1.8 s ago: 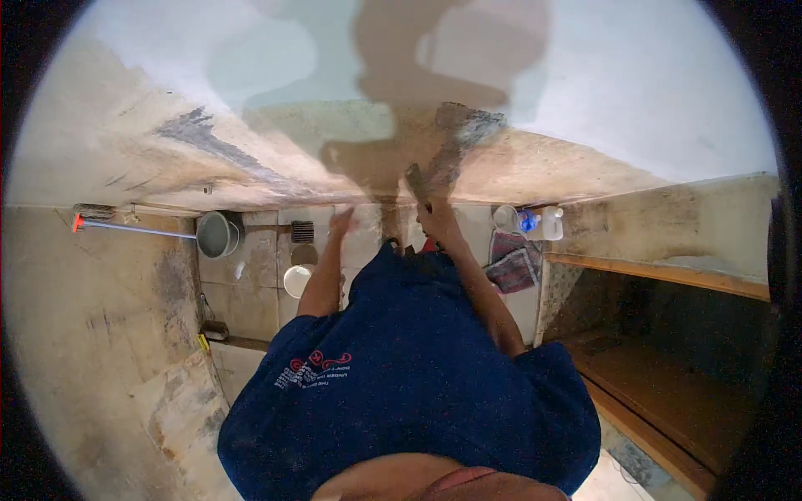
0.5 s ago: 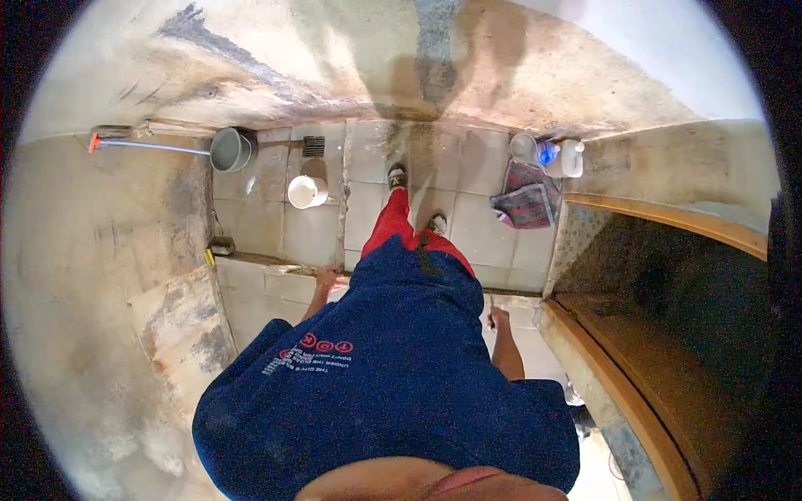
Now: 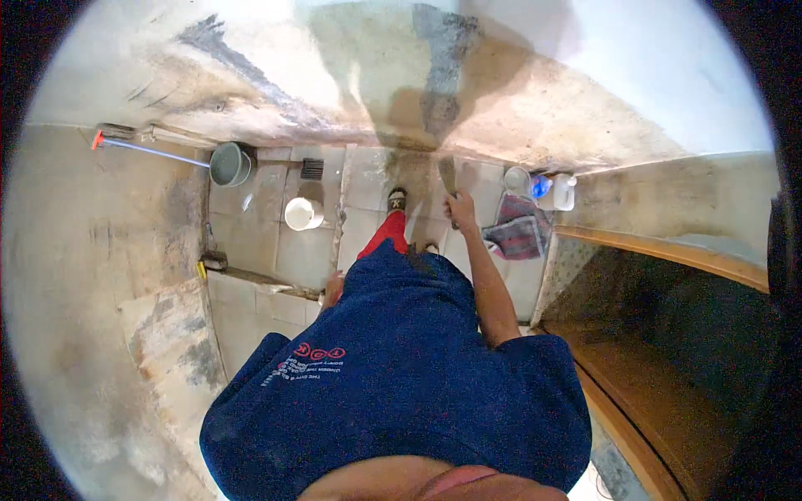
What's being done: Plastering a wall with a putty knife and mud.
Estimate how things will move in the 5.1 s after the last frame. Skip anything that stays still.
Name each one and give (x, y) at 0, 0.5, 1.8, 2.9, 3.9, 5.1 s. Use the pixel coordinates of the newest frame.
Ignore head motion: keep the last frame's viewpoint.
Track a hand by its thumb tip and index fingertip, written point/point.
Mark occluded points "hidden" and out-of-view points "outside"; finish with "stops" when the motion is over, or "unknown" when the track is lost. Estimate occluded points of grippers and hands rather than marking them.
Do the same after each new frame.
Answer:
putty knife with a dark handle: (450, 184) (448, 189) (420, 78) (412, 85) (421, 84) (415, 77)
left hand: (338, 270)/(338, 263) (336, 182)/(343, 181) (428, 50)/(432, 59) (406, 50)/(419, 57) (429, 52)/(433, 56) (425, 55)/(430, 63)
right hand: (443, 191)/(445, 190) (435, 164)/(431, 170) (422, 83)/(418, 100) (422, 86)/(415, 97) (426, 81)/(418, 94) (421, 73)/(421, 71)

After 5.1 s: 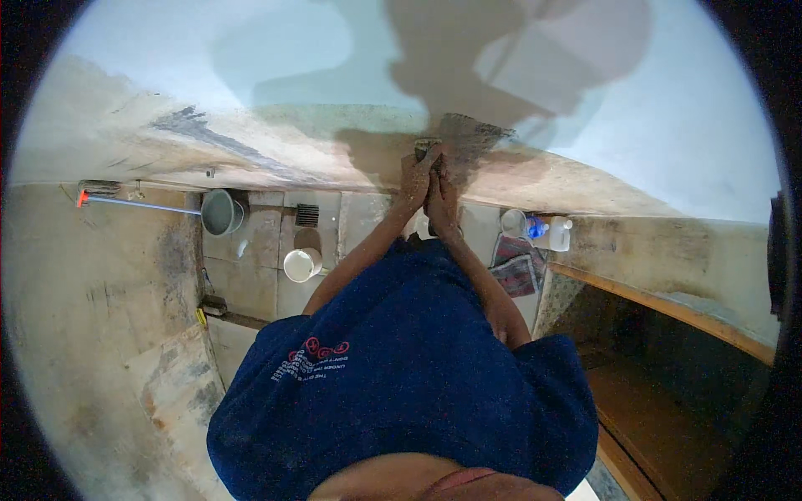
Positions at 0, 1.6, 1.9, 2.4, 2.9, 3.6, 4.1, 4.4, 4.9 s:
right hand: (433, 167)/(430, 157) (432, 167)/(440, 149) (430, 168)/(433, 152) (430, 167)/(433, 150) (432, 165)/(435, 149) (433, 165)/(438, 149) (430, 165)/(432, 153) (432, 166)/(434, 151) (432, 158)/(438, 140)

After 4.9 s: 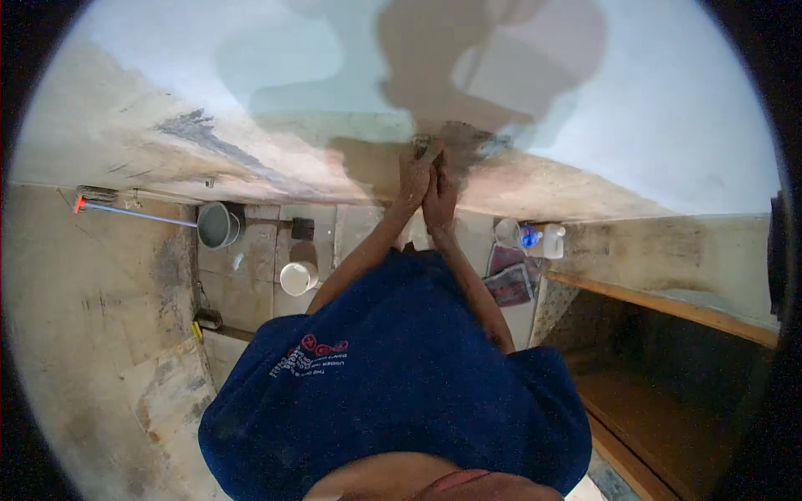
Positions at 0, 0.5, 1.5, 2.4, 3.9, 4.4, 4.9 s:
putty knife with a dark handle: (427, 169) (425, 169) (427, 170) (425, 173) (345, 214) (352, 219) (356, 223)
left hand: (436, 143)/(443, 152) (435, 142)/(438, 151) (437, 143)/(440, 154) (435, 145)/(437, 150) (343, 177)/(349, 185) (351, 183)/(358, 191) (354, 187)/(361, 196)
right hand: (431, 165)/(436, 148) (429, 169)/(434, 155) (429, 169)/(435, 154) (426, 172)/(433, 159) (484, 462)/(463, 469) (495, 486)/(480, 471) outside/(537, 500)

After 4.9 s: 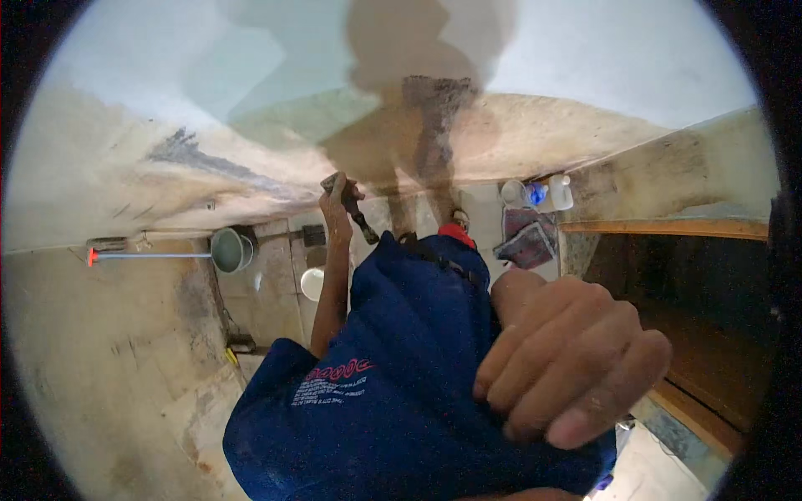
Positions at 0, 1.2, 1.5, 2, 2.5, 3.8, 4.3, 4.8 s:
putty knife with a dark handle: (351, 205) (408, 160) (411, 148) (407, 145) stops
left hand: (341, 172)/(350, 180) (405, 120)/(414, 129) (406, 111)/(413, 119) (405, 115)/(411, 125) stops
right hand: (566, 450)/(557, 416) (406, 169)/(407, 154) (413, 148)/(406, 153) (409, 146)/(404, 157) (411, 148)/(405, 166) (413, 150)/(408, 164) (416, 148)/(412, 161) (411, 146)/(405, 154)

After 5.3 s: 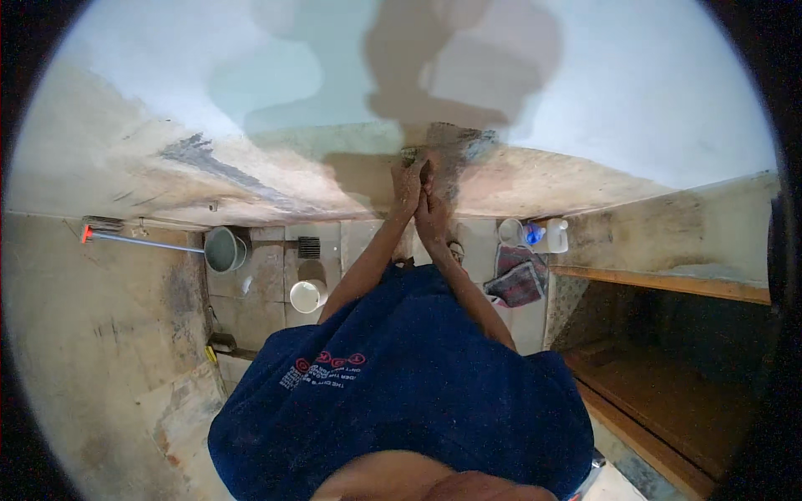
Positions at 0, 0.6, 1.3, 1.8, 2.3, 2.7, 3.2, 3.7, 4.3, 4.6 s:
right hand: (422, 184)/(417, 195) (422, 185)/(416, 194) (422, 184)/(416, 193) (423, 186)/(416, 193) (423, 185)/(417, 185) (424, 183)/(419, 190) (422, 183)/(417, 194) (424, 184)/(419, 196) (423, 185)/(421, 182) (424, 176)/(419, 179)

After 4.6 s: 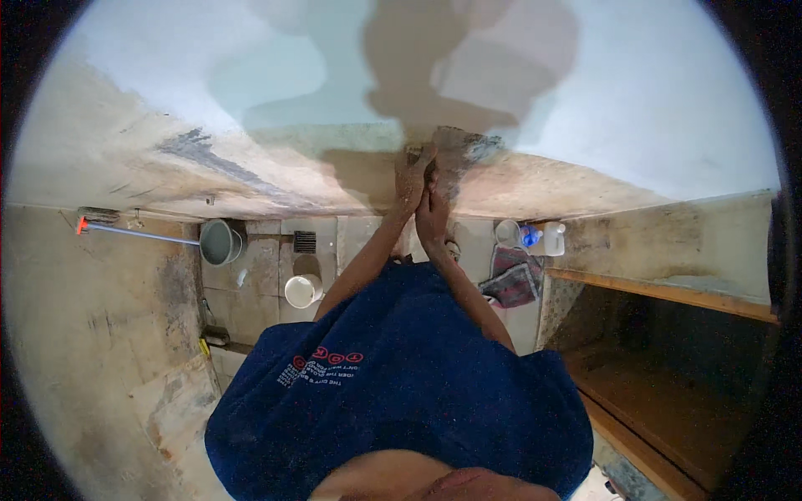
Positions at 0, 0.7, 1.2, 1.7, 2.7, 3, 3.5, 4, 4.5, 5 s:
putty knife with a dark handle: (426, 174) (424, 174) (424, 174) (424, 174) (429, 167) (431, 160) (429, 164) (433, 158) (426, 171) (489, 259)
left hand: (429, 148)/(432, 164) (431, 145)/(432, 161) (430, 142)/(432, 159) (431, 144)/(433, 163) (435, 135)/(433, 151) (442, 130)/(439, 148) (440, 133)/(437, 153) (444, 127)/(439, 148) (435, 139)/(435, 159) (358, 257)/(355, 248)
right hand: (425, 178)/(420, 180) (426, 178)/(417, 187) (425, 182)/(420, 190) (426, 181)/(421, 184) (427, 175)/(419, 184) (433, 172)/(418, 182) (430, 175)/(420, 185) (432, 171)/(421, 176) (428, 171)/(419, 180) (493, 261)/(495, 264)

